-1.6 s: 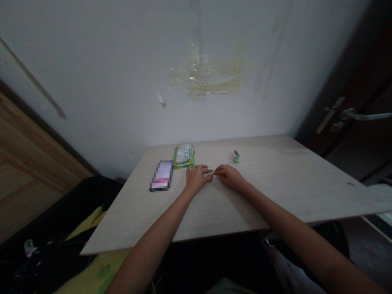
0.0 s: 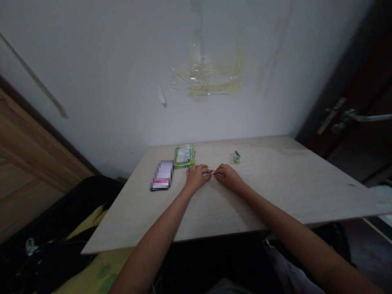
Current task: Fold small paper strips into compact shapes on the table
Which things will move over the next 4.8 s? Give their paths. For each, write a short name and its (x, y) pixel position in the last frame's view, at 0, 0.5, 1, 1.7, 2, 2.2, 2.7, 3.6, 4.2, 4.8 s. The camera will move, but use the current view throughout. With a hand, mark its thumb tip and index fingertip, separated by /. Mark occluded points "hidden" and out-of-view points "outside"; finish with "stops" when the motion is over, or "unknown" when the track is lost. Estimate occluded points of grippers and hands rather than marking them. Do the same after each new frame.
left hand: (211, 174)/(211, 172) (213, 175)/(211, 171) (207, 174)/(210, 168) (209, 171)/(209, 170) (209, 171)/(209, 170) (209, 171)/(208, 170) (208, 172)/(206, 169) (204, 171)/(205, 169) (202, 171)/(205, 169) (211, 176)/(211, 174)
right hand: (216, 176)/(213, 175) (216, 177)/(213, 177) (216, 177)/(214, 177) (216, 176)/(213, 175) (216, 177)/(212, 174) (216, 176)/(212, 173) (215, 177)/(212, 173) (215, 177)/(212, 173) (215, 177)/(212, 173) (223, 172)/(216, 173)

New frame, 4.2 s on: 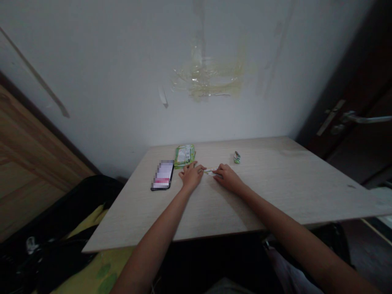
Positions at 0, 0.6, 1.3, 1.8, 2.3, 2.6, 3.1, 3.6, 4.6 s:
small green-and-white folded paper: (209, 171) (215, 171) (216, 174) stops
left hand: (202, 171)/(205, 169) (211, 176)/(211, 174) (215, 179)/(214, 172) (215, 178)/(215, 177) (216, 176)/(215, 175) stops
right hand: (215, 177)/(212, 173) (223, 172)/(216, 173) (220, 174)/(217, 172) (221, 172)/(218, 171) (220, 169)/(219, 170) (220, 169)/(219, 170) (219, 169)/(218, 169) (220, 171)/(218, 170) (223, 177)/(218, 172)

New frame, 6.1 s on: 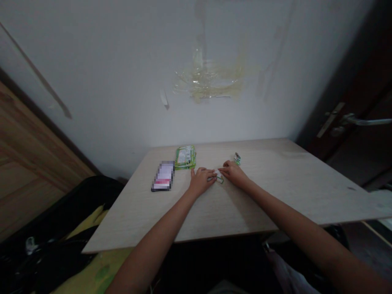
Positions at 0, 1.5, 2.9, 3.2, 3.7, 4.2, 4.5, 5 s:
right hand: (220, 172)/(218, 171) (222, 176)/(219, 171) (223, 173)/(221, 172) (222, 172)/(219, 169) (223, 174)/(221, 172) (223, 178)/(217, 177) stops

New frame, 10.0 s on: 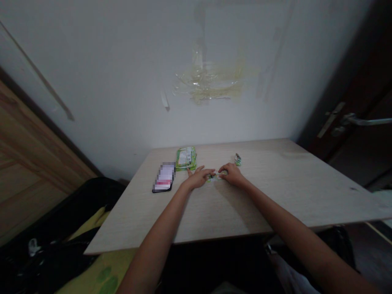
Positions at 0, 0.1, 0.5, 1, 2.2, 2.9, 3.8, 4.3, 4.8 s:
left hand: (207, 177)/(215, 175) (207, 177)/(215, 175) (207, 176)/(215, 175) (208, 177)/(216, 174) (218, 181)/(217, 179) stops
right hand: (220, 175)/(219, 172) (221, 175)/(220, 172) (225, 175)/(220, 172) (225, 175)/(220, 173) (221, 173)/(220, 171) (220, 173)/(221, 172) (221, 178)/(220, 173) (223, 183)/(219, 173) (222, 183)/(220, 175)

